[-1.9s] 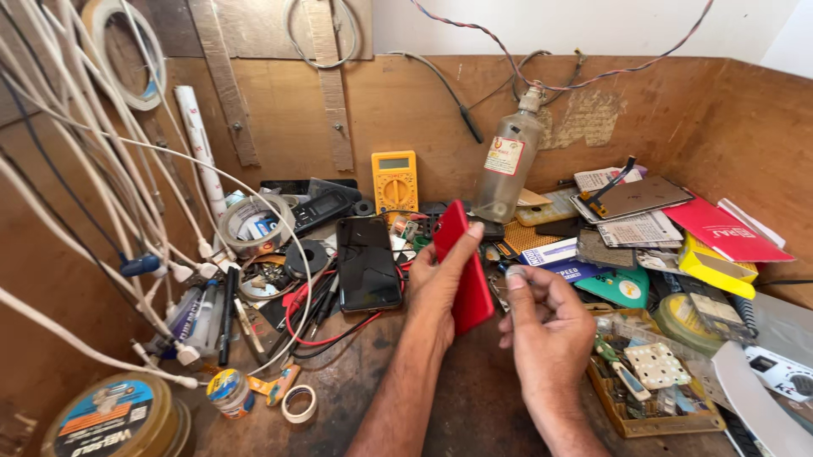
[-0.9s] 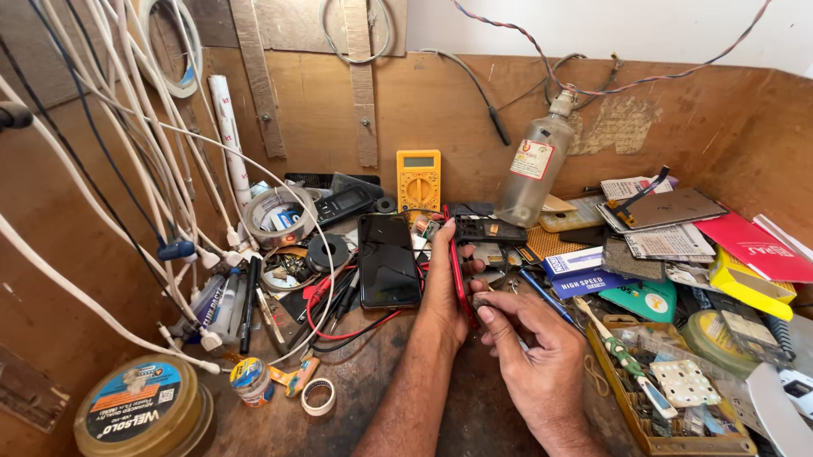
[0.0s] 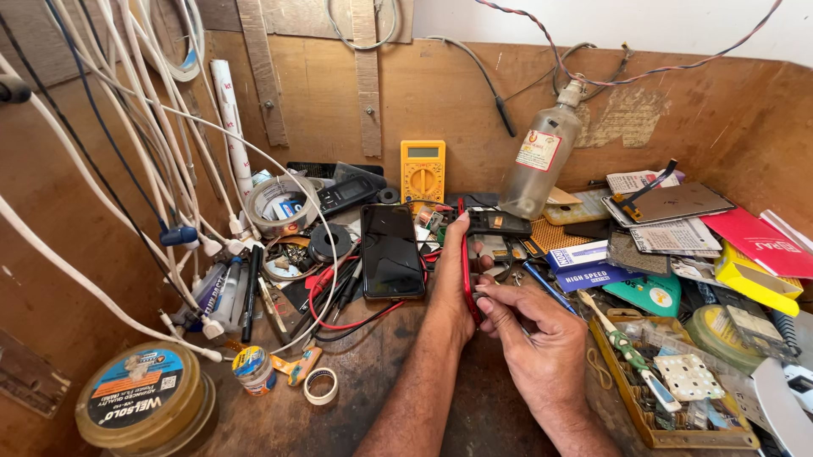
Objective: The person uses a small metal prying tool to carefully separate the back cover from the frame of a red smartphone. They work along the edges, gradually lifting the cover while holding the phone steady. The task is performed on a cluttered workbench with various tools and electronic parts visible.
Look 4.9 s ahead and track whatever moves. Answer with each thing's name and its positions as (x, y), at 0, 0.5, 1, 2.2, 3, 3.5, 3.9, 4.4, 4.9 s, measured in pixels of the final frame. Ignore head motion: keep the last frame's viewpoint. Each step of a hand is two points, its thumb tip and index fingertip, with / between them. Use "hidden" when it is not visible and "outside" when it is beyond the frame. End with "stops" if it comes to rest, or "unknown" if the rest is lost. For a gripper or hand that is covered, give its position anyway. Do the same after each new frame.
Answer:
red smartphone: (467, 260) (467, 257) (464, 251) (479, 254) (469, 251) (474, 252) (478, 243) (468, 240) (475, 246)
small metal prying tool: (481, 297) (491, 304) (512, 298) (515, 294) (507, 301) (514, 294) (538, 249) (504, 274) (504, 273)
left hand: (460, 219)/(476, 249) (455, 219)/(468, 253) (466, 220)/(457, 223) (490, 230)/(463, 219) (472, 222)/(462, 218) (484, 222)/(470, 224) (501, 229)/(476, 213) (482, 221)/(463, 205) (476, 217)/(474, 208)
right hand: (484, 303)/(482, 289) (496, 312)/(495, 295) (518, 305)/(516, 289) (518, 297)/(518, 287) (512, 307)/(512, 295) (518, 299)/(520, 287) (536, 259)/(539, 245) (508, 277)/(503, 270) (507, 277)/(505, 269)

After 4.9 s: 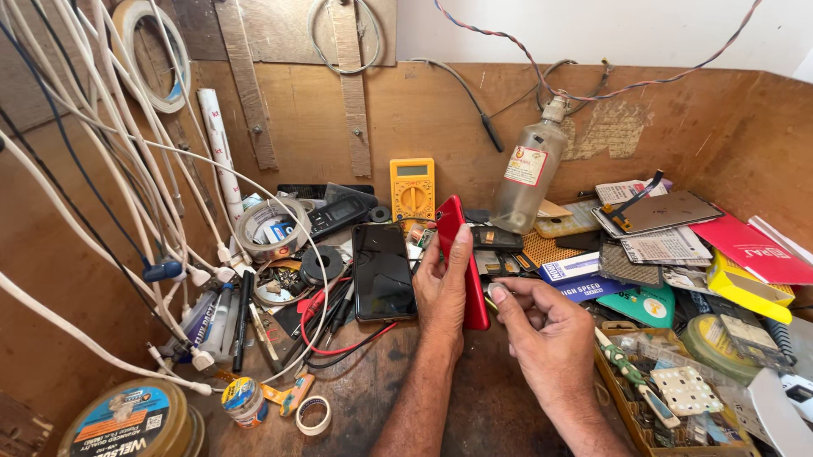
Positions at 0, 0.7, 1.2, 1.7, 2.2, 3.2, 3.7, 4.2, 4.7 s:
red smartphone: (464, 263) (461, 266) (461, 266) (447, 261) (447, 260) (446, 260) (449, 261) stops
small metal prying tool: (494, 289) (480, 293) (482, 294) (475, 303) (476, 305) (475, 307) (476, 317) (477, 315) (475, 300)
left hand: (463, 234)/(462, 224) (447, 232)/(453, 225) (444, 232)/(464, 246) (422, 227)/(454, 240) (420, 227)/(453, 246) (422, 228)/(451, 252) (430, 228)/(454, 257) (438, 228)/(459, 252) (441, 231)/(460, 254)
right hand: (497, 294)/(496, 285) (484, 300)/(480, 293) (485, 297)/(485, 287) (481, 309)/(481, 301) (482, 312)/(480, 302) (480, 312)/(481, 299) (481, 324)/(477, 317) (480, 318)/(475, 314) (478, 305)/(476, 301)

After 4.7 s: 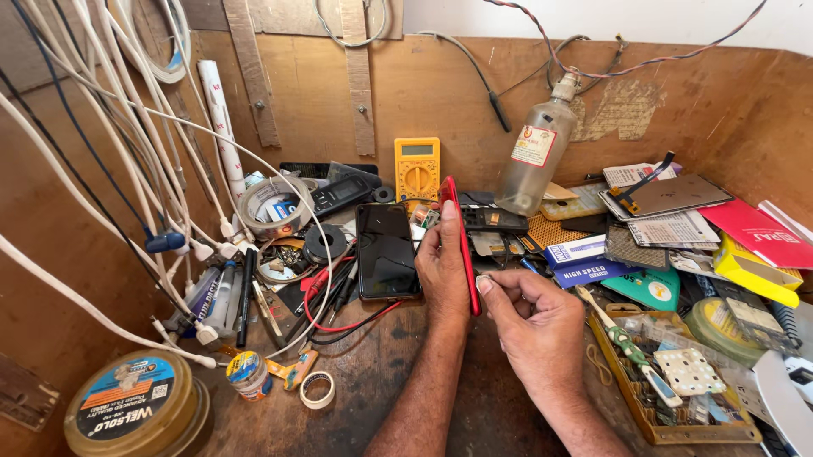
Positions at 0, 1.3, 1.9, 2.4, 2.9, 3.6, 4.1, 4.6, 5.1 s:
red smartphone: (460, 246) (463, 246) (457, 241) (460, 244) (460, 246) (473, 236) stops
small metal prying tool: (481, 281) (490, 283) (487, 292) (492, 289) (483, 298) (535, 261) (517, 265) (513, 269) (476, 288)
left hand: (448, 210)/(467, 235) (457, 212)/(461, 237) (450, 209)/(460, 239) (447, 209)/(464, 248) (451, 210)/(463, 251) (477, 214)/(481, 221) (478, 217)/(480, 223) (478, 217)/(483, 223) (473, 222)/(480, 244)
right hand: (485, 285)/(482, 282) (491, 284)/(487, 280) (489, 296)/(486, 289) (495, 295)/(490, 296) (487, 303)/(484, 296) (535, 271)/(533, 261) (522, 274)/(518, 261) (514, 277)/(511, 265) (478, 294)/(478, 279)

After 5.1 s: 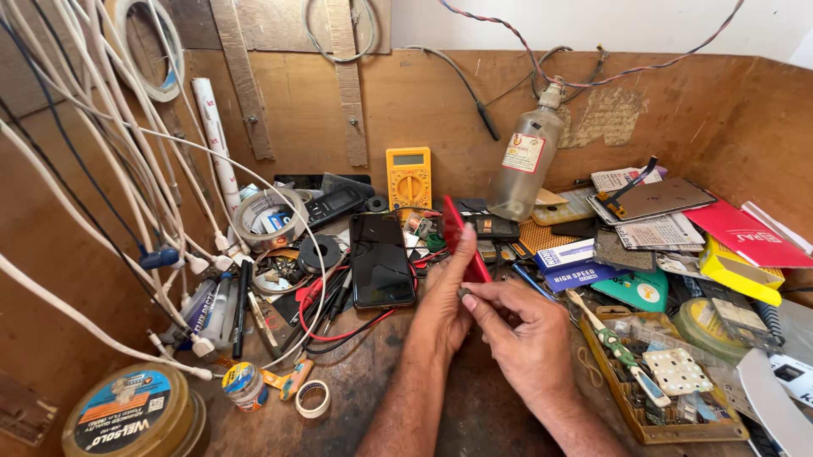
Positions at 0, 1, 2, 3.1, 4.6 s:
small metal prying tool: (466, 296) (500, 283) (496, 290) (510, 276) (535, 274)
left hand: (462, 231)/(470, 251) (462, 231)/(470, 234) (468, 234)/(471, 233) (443, 223)/(454, 233) (465, 229)/(440, 227)
right hand: (468, 302)/(468, 286) (502, 289)/(499, 280) (499, 295)/(503, 279) (511, 284)/(508, 275) (535, 281)/(523, 270)

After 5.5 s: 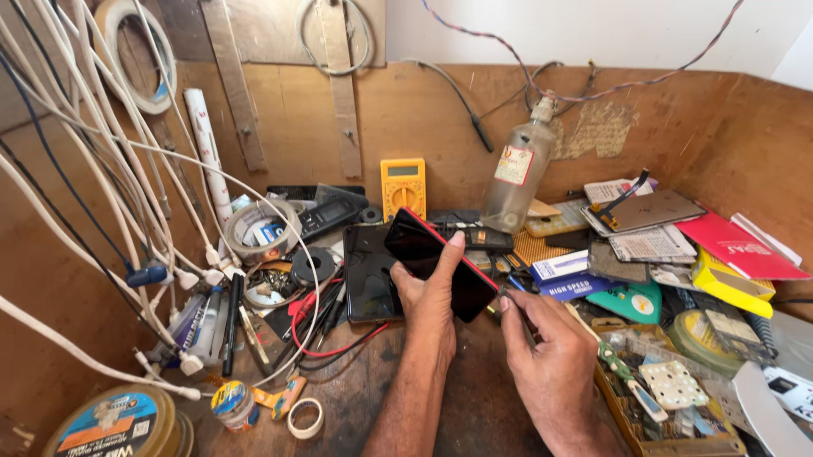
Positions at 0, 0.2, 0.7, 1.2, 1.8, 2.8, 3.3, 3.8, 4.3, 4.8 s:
red smartphone: (442, 264) (442, 267) (444, 268) (449, 265) (452, 260) (445, 258) (443, 260) (441, 261) (439, 262) (455, 254)
small metal prying tool: (503, 298) (503, 300) (509, 299) (514, 295) (515, 292) (505, 288) (499, 291) (498, 291) (499, 290) (520, 286)
left hand: (456, 244)/(418, 248) (456, 242)/(415, 245) (464, 245)/(422, 248) (490, 260)/(434, 247) (483, 263)/(436, 233) (457, 240)/(456, 238) (452, 239)/(456, 240) (451, 239)/(456, 240) (450, 238)/(456, 238) (467, 240)/(461, 234)
right hand: (508, 305)/(511, 291) (506, 309)/(510, 295) (513, 305)/(517, 289) (516, 302)/(521, 291) (515, 299)/(519, 286) (502, 299)/(509, 288) (501, 300)/(506, 287) (500, 300)/(505, 288) (499, 300)/(505, 289) (523, 290)/(525, 288)

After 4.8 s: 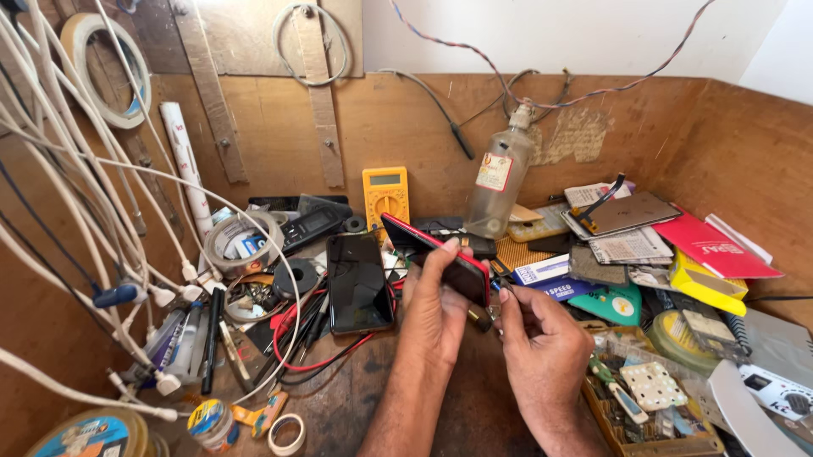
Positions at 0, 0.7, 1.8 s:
red smartphone: (437, 260) (462, 268) (454, 272)
left hand: (448, 246)/(443, 240) (467, 256)/(459, 244) (439, 253)/(436, 238)

